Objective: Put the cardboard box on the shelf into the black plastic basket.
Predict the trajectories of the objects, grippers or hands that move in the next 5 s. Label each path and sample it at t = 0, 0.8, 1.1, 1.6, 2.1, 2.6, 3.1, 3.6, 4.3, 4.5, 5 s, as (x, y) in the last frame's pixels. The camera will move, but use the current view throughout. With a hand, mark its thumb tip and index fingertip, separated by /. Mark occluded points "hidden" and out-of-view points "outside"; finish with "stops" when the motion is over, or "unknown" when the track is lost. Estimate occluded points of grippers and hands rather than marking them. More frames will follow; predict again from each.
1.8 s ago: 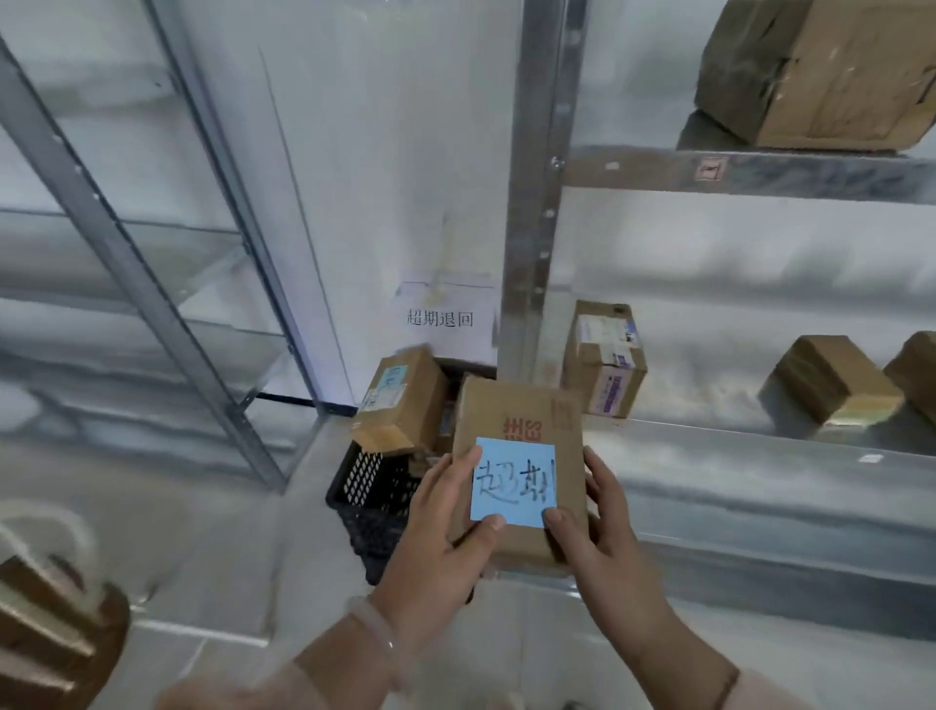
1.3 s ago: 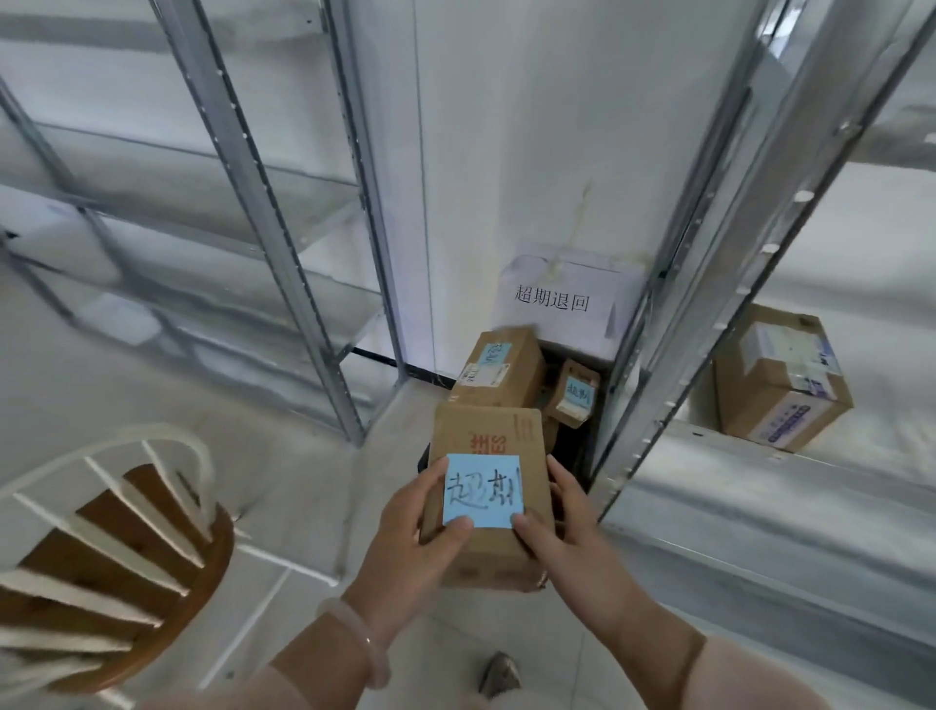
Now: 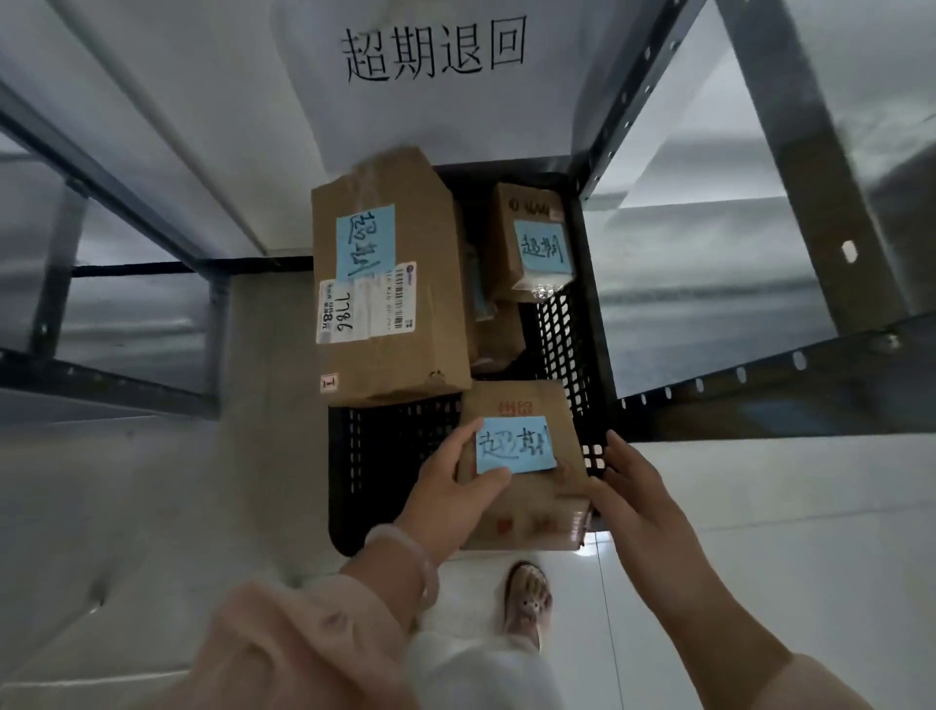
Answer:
flat cardboard box with red print and blue note: (524, 466) (511, 420) stops
left hand: (504, 463)/(487, 415) (515, 439)/(495, 398) (517, 443)/(499, 387) (700, 672)/(676, 526) unknown
right hand: (583, 468)/(607, 419) (544, 466)/(554, 408) (545, 476)/(560, 406) outside/(807, 559) unknown

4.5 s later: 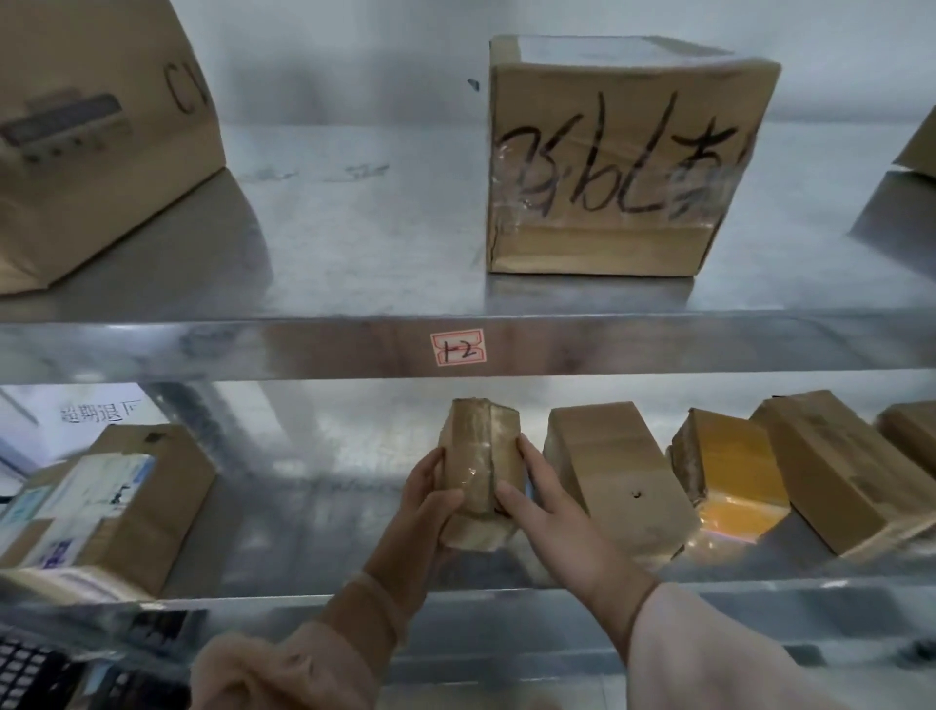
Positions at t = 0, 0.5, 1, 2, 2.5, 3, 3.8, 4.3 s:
small cardboard box with barcode and blue note: (480, 468) (459, 456) (365, 503) outside outside (86, 681) (182, 651) hidden
left hand: (468, 492)/(455, 451) (453, 480)/(425, 451) (350, 553)/(329, 522) outside outside outside (80, 680)/(106, 625) outside
right hand: (493, 476)/(515, 426) (493, 487)/(476, 445) (361, 591)/(355, 514) outside outside outside outside/(30, 656) outside

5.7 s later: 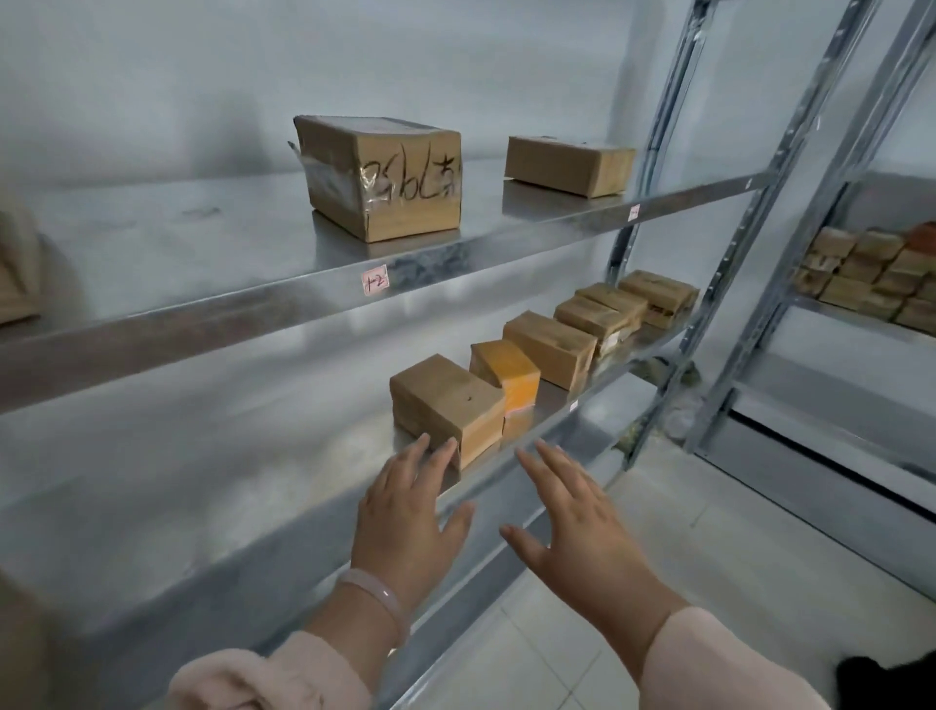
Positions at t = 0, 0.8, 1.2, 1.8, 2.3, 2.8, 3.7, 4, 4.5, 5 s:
cardboard box with torn white shipping label: (448, 408) (450, 380) (448, 385) (447, 363) (446, 365) (437, 381) (396, 431) (388, 439) stops
small orange box: (506, 373) (506, 373) (506, 373) (506, 373) (506, 373) (506, 373) (506, 373) (497, 369) (493, 369) (490, 361)
left hand: (469, 499)/(451, 442) (467, 400)/(435, 376) (463, 404)/(421, 384) (459, 358)/(416, 352) (452, 369)/(417, 357) (432, 383)/(424, 367) (431, 389)/(403, 365) (494, 358)/(473, 332) (523, 349)/(478, 345) (502, 345)/(493, 356)
right hand: (501, 522)/(523, 438) (475, 387)/(477, 357) (473, 389)/(464, 375) (488, 360)/(472, 335) (491, 379)/(469, 350) (473, 381)/(470, 339) (463, 393)/(453, 361) (510, 358)/(511, 332) (523, 354)/(513, 343) (544, 327)/(517, 325)

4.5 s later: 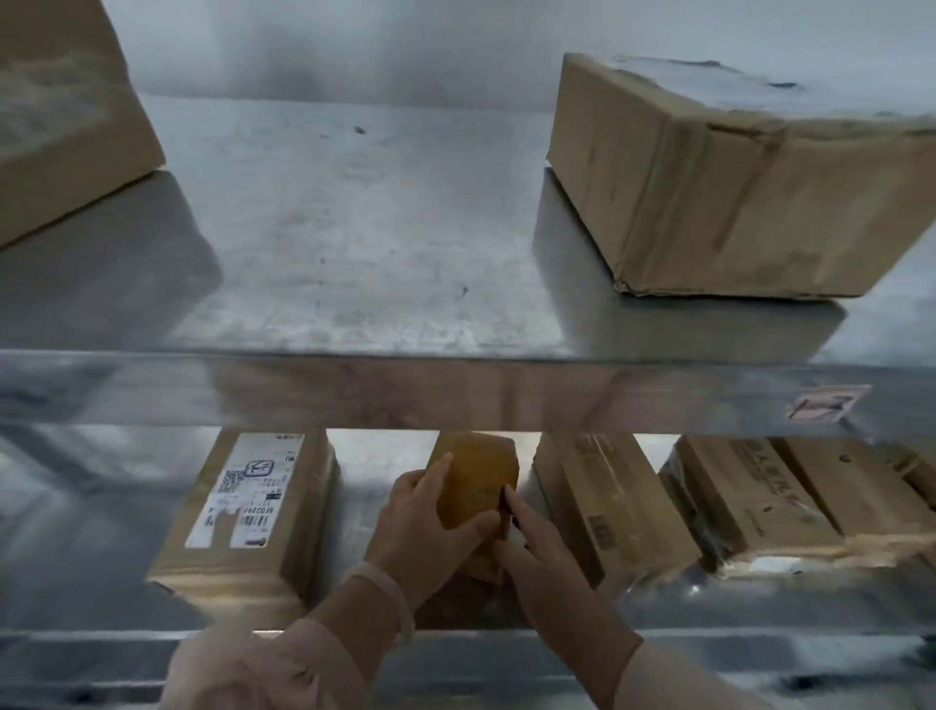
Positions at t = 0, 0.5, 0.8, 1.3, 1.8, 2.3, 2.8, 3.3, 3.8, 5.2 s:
small orange box: (475, 490) (450, 488) (468, 483) (409, 482) (408, 494) (391, 491) (417, 499) (438, 504) (427, 502) (435, 499)
pink sticky note with handwriting: hidden hidden (495, 574) (495, 574) (479, 547) (475, 543) (464, 524) (458, 566) (473, 532) (460, 578)
left hand: (495, 509)/(447, 448) (424, 493)/(428, 491) (427, 497)/(423, 472) (392, 497)/(363, 469) (393, 507)/(363, 479) (374, 505)/(343, 479) (390, 519)/(373, 491) (403, 526)/(396, 496) (393, 526)/(383, 498) (406, 524)/(399, 497)
right hand: (480, 520)/(488, 485) (492, 519)/(493, 466) (474, 536)/(495, 463) (493, 530)/(501, 487) (467, 541)/(475, 533) (496, 518)/(502, 525) (487, 484)/(489, 489) (465, 505)/(479, 505) (489, 472)/(501, 479) (456, 498)/(438, 494)

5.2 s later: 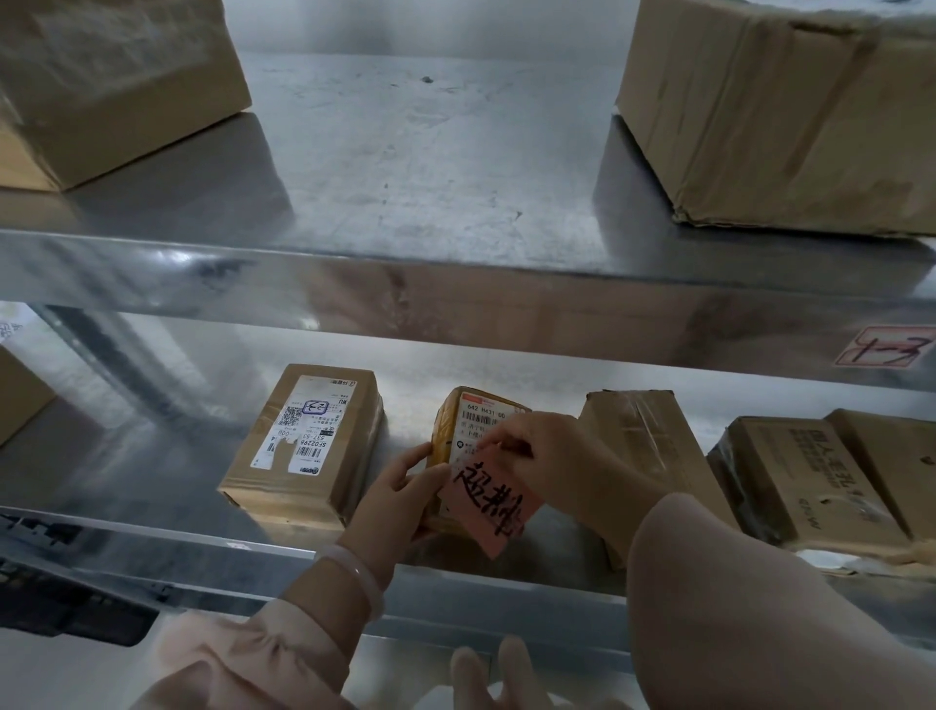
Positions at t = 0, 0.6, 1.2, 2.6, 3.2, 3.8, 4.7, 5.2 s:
small orange box: (475, 454) (476, 473) (481, 466) (316, 527) outside outside outside outside
pink sticky note with handwriting: (491, 499) (484, 509) (484, 496) (318, 573) outside outside outside outside
left hand: (446, 469)/(442, 446) (445, 476)/(443, 452) (441, 481)/(446, 459) (275, 571)/(275, 506) outside outside outside outside
right hand: (495, 450)/(478, 444) (479, 453)/(468, 428) (478, 451)/(529, 389) (369, 512)/(359, 445) outside outside outside outside

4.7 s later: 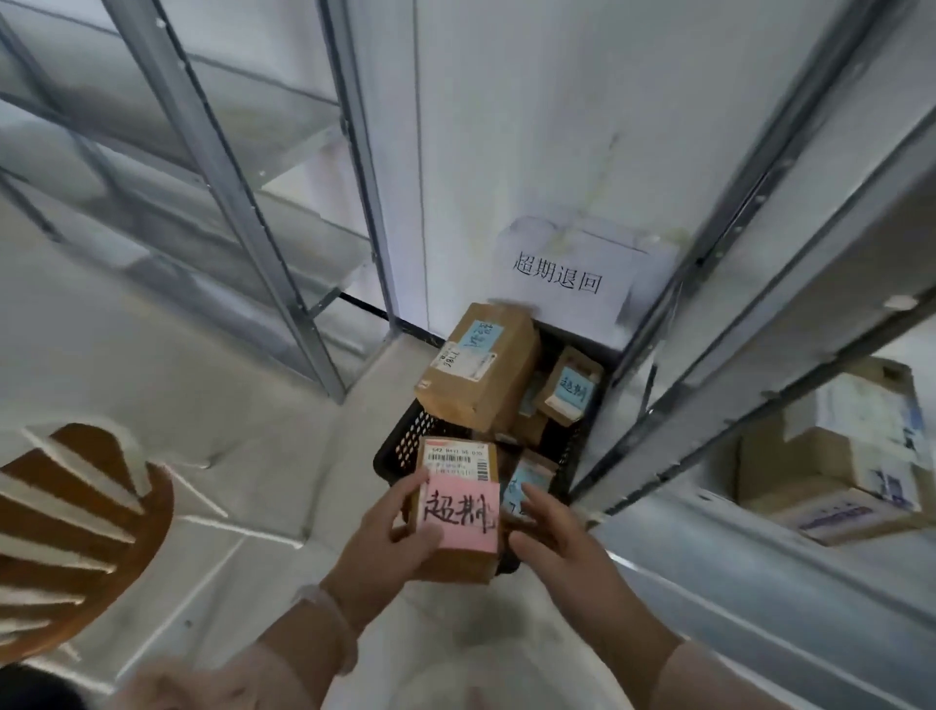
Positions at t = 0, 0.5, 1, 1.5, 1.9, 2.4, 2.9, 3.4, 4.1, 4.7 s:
small orange box: (455, 507) (509, 455) (538, 468) (526, 468) (526, 468) hidden hidden hidden hidden hidden
pink sticky note with handwriting: (458, 512) (511, 461) (535, 481) (523, 479) (523, 479) hidden hidden hidden hidden hidden
left hand: (439, 521)/(431, 472) (497, 468)/(497, 433) (525, 498)/(535, 453) (520, 488)/(540, 451) (622, 616)/(700, 586) unknown
right hand: (507, 533)/(517, 481) (520, 484)/(548, 445) (515, 519)/(544, 483) (529, 526)/(572, 494) (655, 654)/(795, 649) unknown

